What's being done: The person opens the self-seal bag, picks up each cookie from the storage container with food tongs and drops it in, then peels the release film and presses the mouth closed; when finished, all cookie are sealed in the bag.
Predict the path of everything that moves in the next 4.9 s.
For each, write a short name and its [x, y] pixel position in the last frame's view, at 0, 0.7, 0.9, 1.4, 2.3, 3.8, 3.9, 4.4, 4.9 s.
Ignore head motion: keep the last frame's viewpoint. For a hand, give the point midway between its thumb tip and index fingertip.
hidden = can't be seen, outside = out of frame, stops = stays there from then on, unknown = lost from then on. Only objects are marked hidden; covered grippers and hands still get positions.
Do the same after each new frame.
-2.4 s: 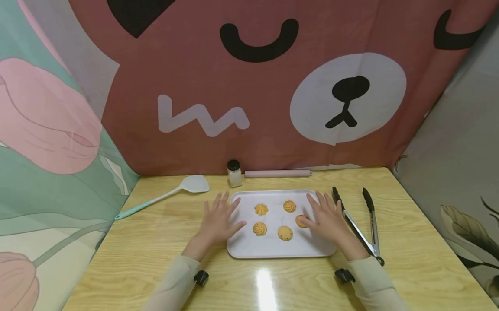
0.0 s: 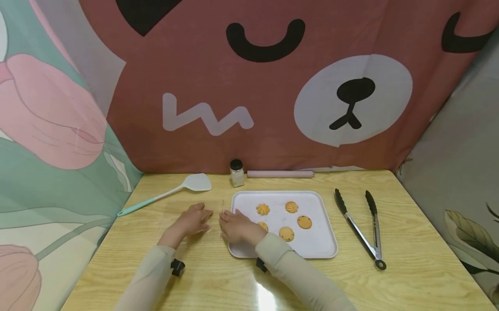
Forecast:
left hand: [212, 220] [212, 220] [211, 219] [208, 213] stops

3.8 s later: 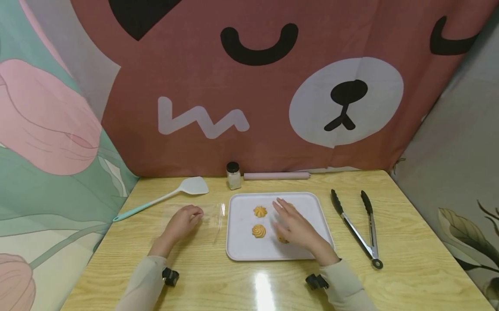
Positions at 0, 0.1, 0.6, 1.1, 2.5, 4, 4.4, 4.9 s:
black-tipped metal tongs: [359, 225] [359, 225] [359, 225] [359, 225] [359, 225] [354, 215] [341, 213] [323, 213]
right hand: [275, 213] [284, 211] [330, 206] [363, 210] [363, 220] [357, 214] [344, 211] [325, 212]

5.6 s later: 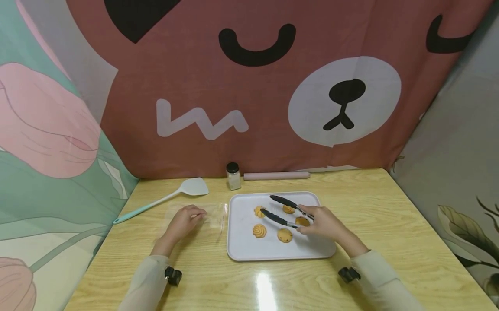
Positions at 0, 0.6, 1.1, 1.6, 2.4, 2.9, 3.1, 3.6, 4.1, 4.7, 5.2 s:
black-tipped metal tongs: [299, 219] [293, 220] [293, 220] [293, 220] [293, 220] [291, 220] [292, 219] [293, 220] [289, 220] [270, 221] [254, 222]
star-shaped piped cookie: [260, 212] [260, 212] [260, 212] [261, 210] [261, 209] [261, 209] [261, 209] [261, 208] [256, 208] [236, 213] [221, 218]
right hand: [301, 218] [292, 219] [292, 218] [292, 219] [292, 219] [291, 218] [291, 218] [292, 219] [288, 218] [269, 221] [252, 222]

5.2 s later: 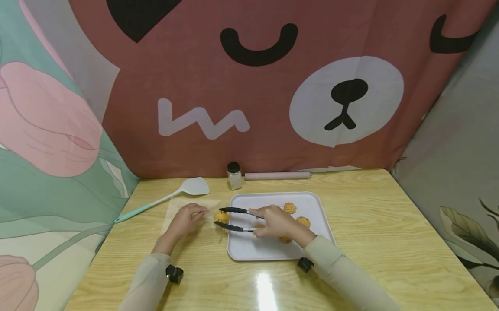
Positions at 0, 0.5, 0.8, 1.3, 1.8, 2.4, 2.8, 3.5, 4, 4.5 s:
black-tipped metal tongs: [254, 222] [252, 221] [250, 221] [245, 221] [242, 223] [239, 223] [241, 223] [257, 223] [281, 224] [302, 221]
star-shaped piped cookie: [221, 218] [220, 217] [218, 218] [213, 220] [208, 222] [206, 223] stops
right hand: [253, 222] [249, 220] [248, 221] [243, 222] [238, 222] [235, 223] [238, 223] [255, 222] [280, 224] [304, 221]

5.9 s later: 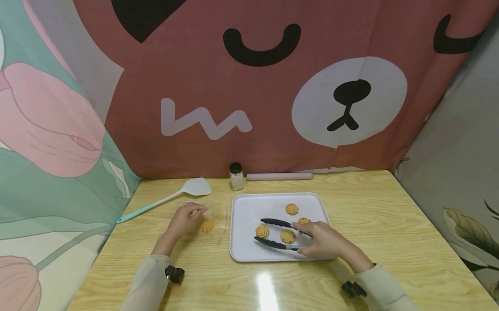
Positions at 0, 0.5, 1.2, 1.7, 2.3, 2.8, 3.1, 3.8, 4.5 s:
black-tipped metal tongs: [297, 239] [298, 239] [297, 239] [294, 236] [284, 231] [272, 228] [265, 227] [250, 224] [235, 221]
round swirl cookie: [262, 232] [262, 231] [262, 230] [258, 226] [248, 223] [236, 221] [230, 220] [217, 221] [203, 218]
right hand: [297, 239] [297, 240] [297, 240] [294, 236] [283, 231] [272, 228] [263, 227] [248, 223] [234, 220]

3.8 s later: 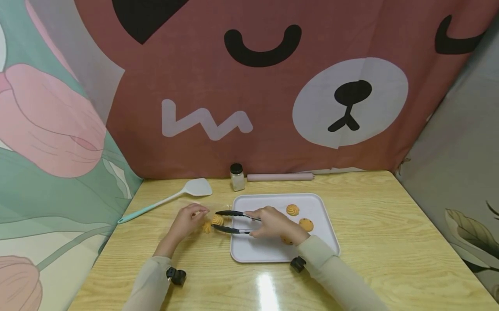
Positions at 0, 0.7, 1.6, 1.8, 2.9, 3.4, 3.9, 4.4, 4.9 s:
black-tipped metal tongs: [250, 225] [235, 222] [234, 221] [239, 222] [282, 220] [302, 222] [319, 221] stops
round swirl cookie: [218, 221] [204, 218] hidden hidden [204, 221] stops
right hand: [249, 224] [235, 221] [233, 221] [240, 222] [281, 220] [301, 222] [318, 221] [322, 220] [323, 220]

